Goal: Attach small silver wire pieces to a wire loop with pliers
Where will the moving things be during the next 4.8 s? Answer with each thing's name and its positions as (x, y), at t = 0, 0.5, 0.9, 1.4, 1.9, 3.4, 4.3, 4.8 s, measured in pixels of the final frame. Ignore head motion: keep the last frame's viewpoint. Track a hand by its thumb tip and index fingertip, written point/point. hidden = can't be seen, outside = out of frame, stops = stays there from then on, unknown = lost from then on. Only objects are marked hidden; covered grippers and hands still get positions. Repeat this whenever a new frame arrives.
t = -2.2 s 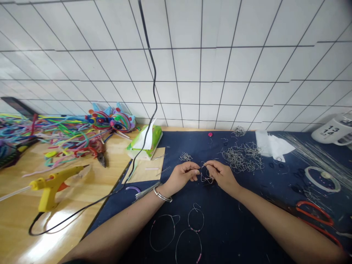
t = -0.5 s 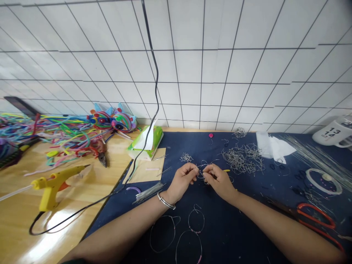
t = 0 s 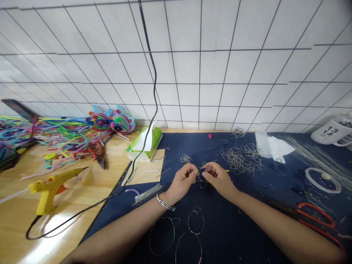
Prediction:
right hand: (205, 174)/(205, 168) (208, 171)/(205, 174) (208, 170)/(206, 177) (206, 172)/(203, 174) (207, 172)/(204, 173) (208, 171)/(205, 175) (210, 168)/(208, 172) (210, 168)/(207, 171)

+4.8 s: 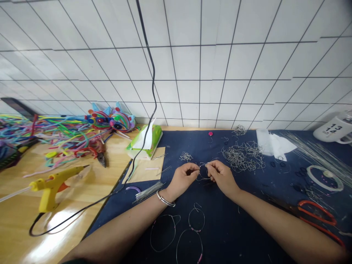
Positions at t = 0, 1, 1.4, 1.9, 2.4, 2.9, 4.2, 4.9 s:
flower-shaped silver wire loop: (204, 172) (204, 170) (205, 167) (205, 166) (203, 165) (202, 166) (199, 164) (198, 166)
left hand: (199, 172)/(200, 170) (199, 170)/(198, 170) (200, 172)/(200, 172) (199, 170)/(197, 167) (196, 167)/(195, 165) (198, 168)/(196, 166) (197, 167)/(197, 171) (196, 166)/(195, 171)
right hand: (210, 166)/(208, 169) (212, 165)/(209, 166) (213, 164)/(210, 164) (212, 164)/(211, 165) (210, 165)/(209, 167) (210, 166)/(208, 167) (209, 167)/(210, 174) (204, 175)/(206, 180)

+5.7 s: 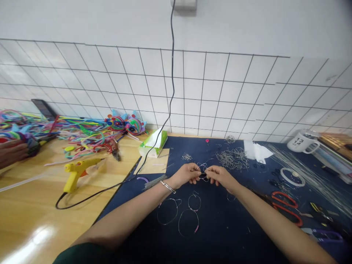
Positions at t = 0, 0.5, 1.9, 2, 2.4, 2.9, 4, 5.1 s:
flower-shaped silver wire loop: (203, 172) (205, 186) (203, 186) (203, 186) (204, 187) (202, 184) (199, 183) (198, 177)
left hand: (201, 173)/(200, 173) (205, 182)/(204, 181) (203, 180)/(204, 183) (203, 180)/(204, 184) (203, 182)/(205, 185) (202, 178)/(202, 181) (199, 172)/(198, 177) (194, 168)/(196, 171)
right hand: (208, 173)/(206, 175) (210, 182)/(209, 185) (208, 181)/(207, 184) (208, 181)/(207, 184) (208, 182)/(208, 184) (207, 177)/(206, 180) (206, 179)/(206, 185) (206, 180)/(206, 184)

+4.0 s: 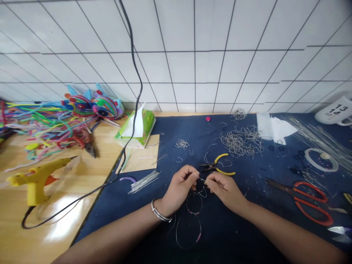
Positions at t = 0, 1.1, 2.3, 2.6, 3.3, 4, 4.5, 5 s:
flower-shaped silver wire loop: (199, 186) (198, 178) (205, 174) (204, 175) (171, 174) stops
left hand: (198, 173)/(197, 178) (191, 166)/(194, 170) (196, 171)/(203, 173) (195, 170)/(200, 172) (162, 155)/(166, 152) (185, 205)/(186, 168) (177, 193)/(181, 164) (169, 176)/(177, 164)
right hand: (208, 182)/(209, 187) (210, 182)/(209, 186) (216, 176)/(212, 173) (214, 179)/(211, 175) (210, 182)/(206, 179) (208, 183)/(205, 180) stops

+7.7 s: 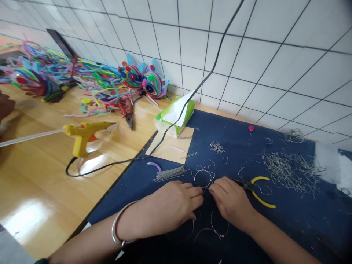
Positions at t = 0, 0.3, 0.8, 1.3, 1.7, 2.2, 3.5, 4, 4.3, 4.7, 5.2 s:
flower-shaped silver wire loop: (203, 178) (205, 180) (207, 178) (206, 178) (207, 177) (205, 178) (203, 182) (203, 187) (206, 194) (211, 193) (213, 190)
right hand: (215, 192)/(211, 194) (215, 192)/(212, 193) (214, 190)/(214, 194) (215, 189)/(215, 193) (215, 189)/(215, 192) (213, 191)/(213, 193) (213, 193)/(212, 195) (214, 194)/(216, 191) (213, 189)/(212, 188) (219, 184)/(216, 187) (222, 183)/(220, 186)

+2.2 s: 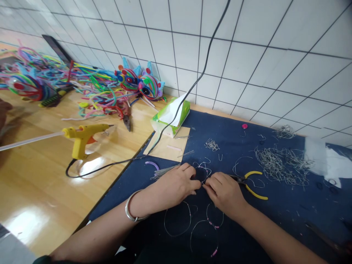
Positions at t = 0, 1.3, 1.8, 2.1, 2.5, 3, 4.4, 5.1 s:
flower-shaped silver wire loop: (201, 173) (198, 177) (198, 181) (202, 188) (206, 187) (208, 184) (207, 188) (206, 189)
left hand: (196, 190)/(195, 189) (193, 170)/(195, 166) (194, 170)/(195, 170) (199, 175)/(199, 177) (197, 175)/(206, 176) (201, 181)/(204, 183) (203, 178)/(204, 178) (203, 181)/(202, 182)
right hand: (208, 185)/(209, 187) (208, 187)/(208, 189) (209, 187)/(211, 185) (208, 183)/(207, 182) (213, 178)/(211, 181) (216, 177)/(215, 180) (214, 179)/(212, 183) (213, 180)/(211, 183)

